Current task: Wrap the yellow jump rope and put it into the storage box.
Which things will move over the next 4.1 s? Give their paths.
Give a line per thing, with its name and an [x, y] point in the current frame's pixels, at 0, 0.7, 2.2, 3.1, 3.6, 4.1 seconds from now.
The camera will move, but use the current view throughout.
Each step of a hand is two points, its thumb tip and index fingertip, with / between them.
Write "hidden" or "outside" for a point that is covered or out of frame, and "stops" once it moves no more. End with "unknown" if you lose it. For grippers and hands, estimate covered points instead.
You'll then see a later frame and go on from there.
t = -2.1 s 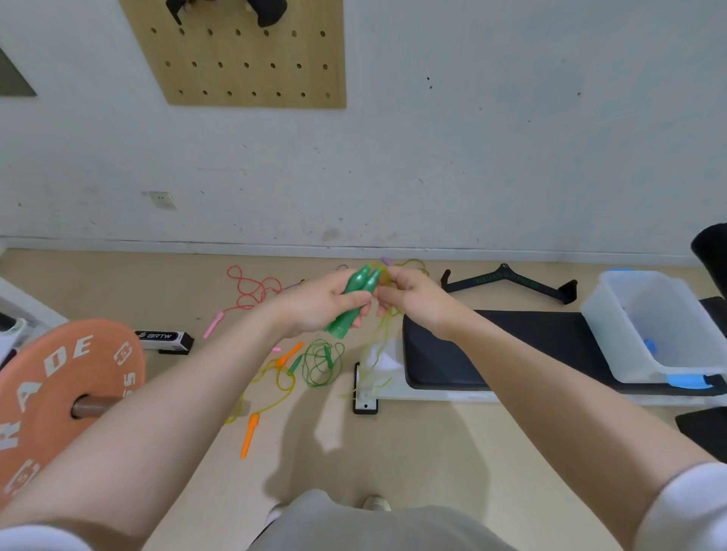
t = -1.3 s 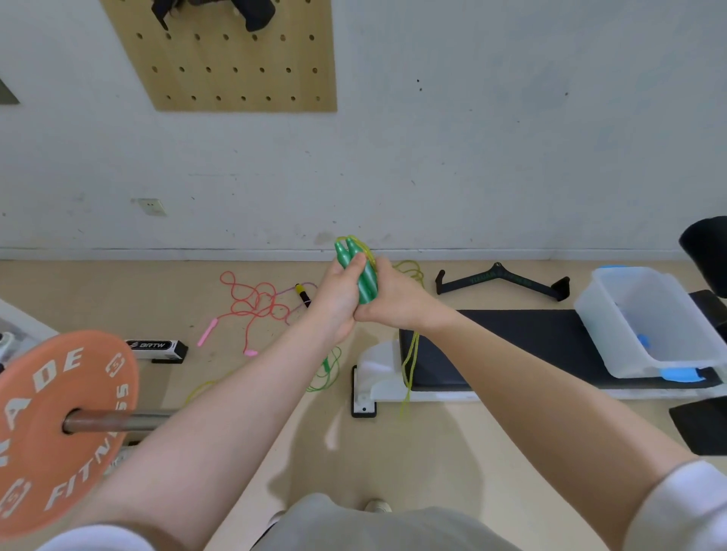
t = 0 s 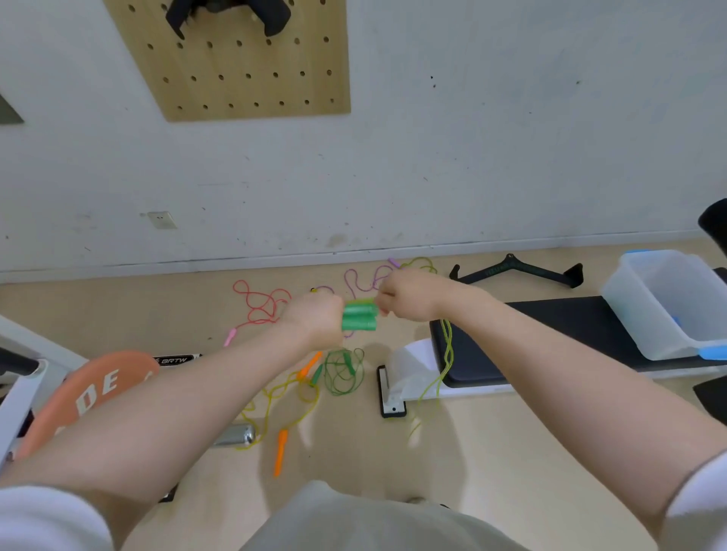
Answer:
yellow jump rope with green handles: [359, 316] [333, 375] [282, 308] [269, 310] [287, 352] [272, 338]
left hand: [335, 322]/[335, 312] [300, 364]/[294, 366] [269, 344]/[266, 332] [268, 340]/[262, 336] [254, 386]/[296, 325] [277, 369]/[266, 317]
right hand: [377, 300]/[386, 313] [336, 326]/[357, 327] [274, 348]/[281, 381] [261, 331]/[271, 354] [306, 360]/[304, 366] [265, 317]/[287, 329]

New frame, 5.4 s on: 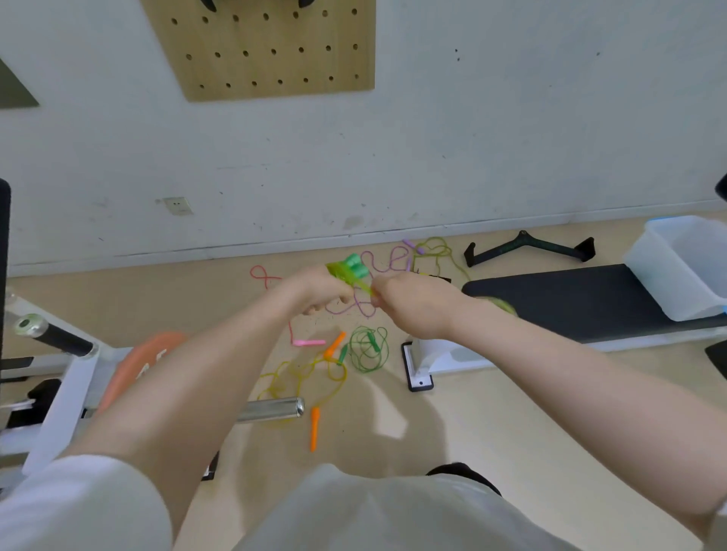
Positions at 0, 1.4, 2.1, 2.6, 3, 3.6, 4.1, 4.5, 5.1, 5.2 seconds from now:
yellow jump rope with green handles: [350, 272] [376, 268] [403, 305] [389, 353] [402, 318] [511, 300] [610, 293] [661, 307] [726, 274] outside
left hand: [349, 301]/[341, 297] [367, 314]/[384, 291] [384, 303]/[380, 232] [409, 377]/[441, 328] [423, 333]/[410, 322] [493, 280]/[490, 291] [544, 258]/[535, 294] [568, 298]/[590, 301] [627, 274]/[645, 276] [639, 256]/[637, 265]
right hand: [378, 295]/[382, 299] [370, 292]/[383, 298] [395, 279]/[397, 309] [371, 338]/[405, 348] [403, 317]/[415, 328] [493, 269]/[499, 275] [566, 270]/[563, 274] [598, 287]/[583, 291] [644, 299]/[639, 291] [654, 290]/[653, 284]

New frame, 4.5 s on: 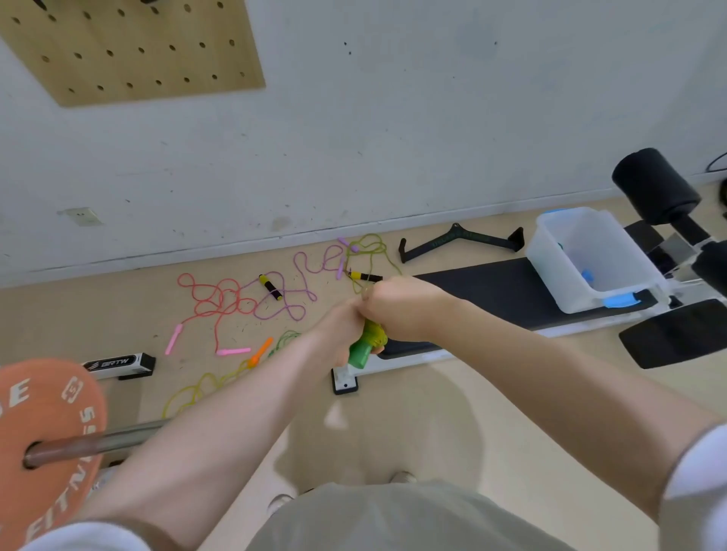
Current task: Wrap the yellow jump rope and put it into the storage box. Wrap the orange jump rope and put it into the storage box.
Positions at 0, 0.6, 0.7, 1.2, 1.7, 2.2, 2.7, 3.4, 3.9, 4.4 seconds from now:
yellow jump rope with green handles: [369, 339] [465, 294] [481, 281] [547, 193] [596, 189] [581, 230] [579, 227] [575, 221] hidden hidden
left hand: [364, 316]/[377, 320] [435, 286]/[449, 288] [448, 265]/[456, 273] [517, 192]/[529, 197] [573, 182]/[575, 189] [550, 211]/[560, 206] [544, 214]/[553, 211] [349, 290]/[357, 285] [211, 330]/[220, 322] [197, 345]/[201, 335]
right hand: [384, 306]/[377, 308] [439, 313]/[447, 303] [450, 303]/[461, 294] [524, 220]/[530, 207] [574, 210]/[581, 208] [570, 246]/[571, 249] [572, 227]/[568, 228] [415, 265]/[417, 274] [298, 292]/[305, 301] [254, 305]/[259, 311]

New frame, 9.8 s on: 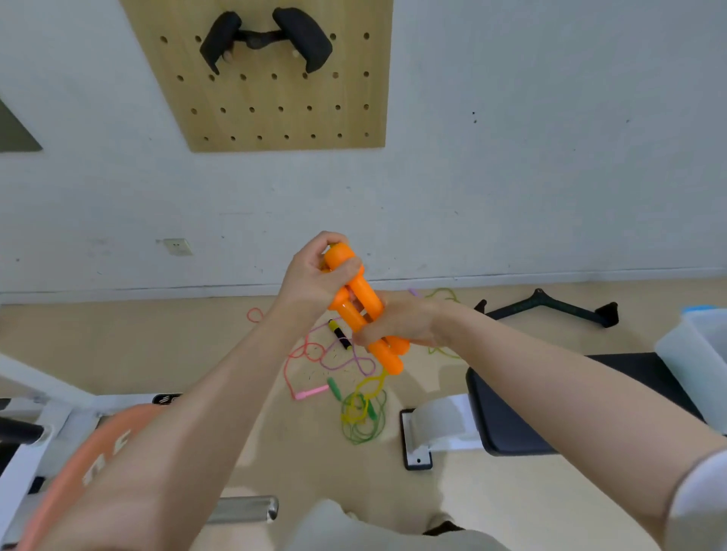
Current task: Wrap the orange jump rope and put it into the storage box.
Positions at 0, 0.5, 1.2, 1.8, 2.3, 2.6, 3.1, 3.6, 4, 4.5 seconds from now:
orange-handled jump rope with yellow cord: [362, 304] [456, 325] [497, 348] [434, 309] [391, 305] [369, 294] [356, 291] [364, 295] [370, 298] [363, 302]
left hand: [359, 262]/[351, 251] [429, 341]/[443, 271] [464, 323]/[478, 304] [388, 305]/[397, 275] [377, 320]/[389, 280] [373, 270]/[371, 258] [348, 308]/[342, 256] [338, 307]/[345, 272] [347, 309]/[354, 270] [315, 326]/[335, 299]
right hand: [356, 343]/[353, 328] [454, 349]/[447, 343] [479, 349]/[472, 350] [421, 299]/[444, 300] [403, 320]/[413, 313] [391, 308]/[393, 301] [380, 303]/[375, 290] [386, 302]/[381, 289] [382, 318]/[387, 295] [371, 325]/[379, 297]

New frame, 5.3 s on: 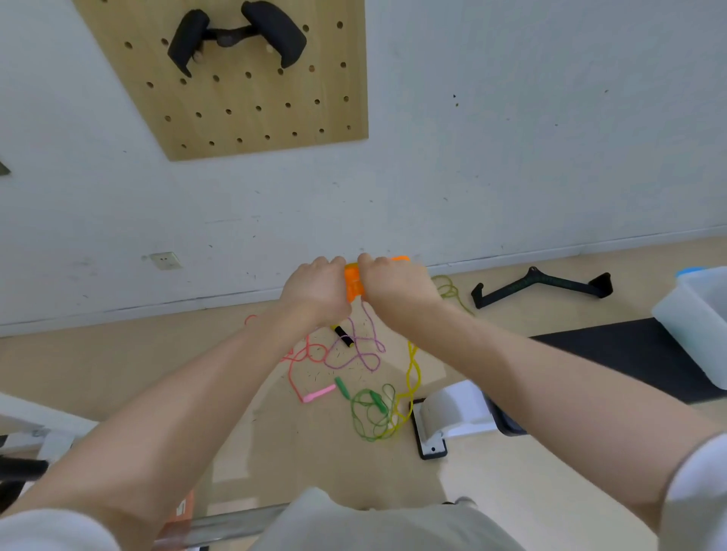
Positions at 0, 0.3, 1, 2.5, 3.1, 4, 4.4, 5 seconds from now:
orange-handled jump rope with yellow cord: [354, 278] [342, 256] [340, 296] [439, 239] [466, 288] [514, 319] [458, 284] [503, 276]
left hand: [337, 291]/[337, 273] [327, 289]/[329, 275] [325, 307]/[326, 297] [427, 277]/[426, 264] [438, 296]/[430, 280] [488, 317]/[498, 306] [437, 304]/[426, 303] [503, 318]/[503, 295]
right hand: [371, 290]/[369, 265] [351, 301]/[364, 323] [351, 301]/[347, 302] [439, 281]/[466, 299] [488, 245]/[505, 243] [507, 299]/[515, 293] [487, 272]/[507, 286] [493, 316]/[525, 321]

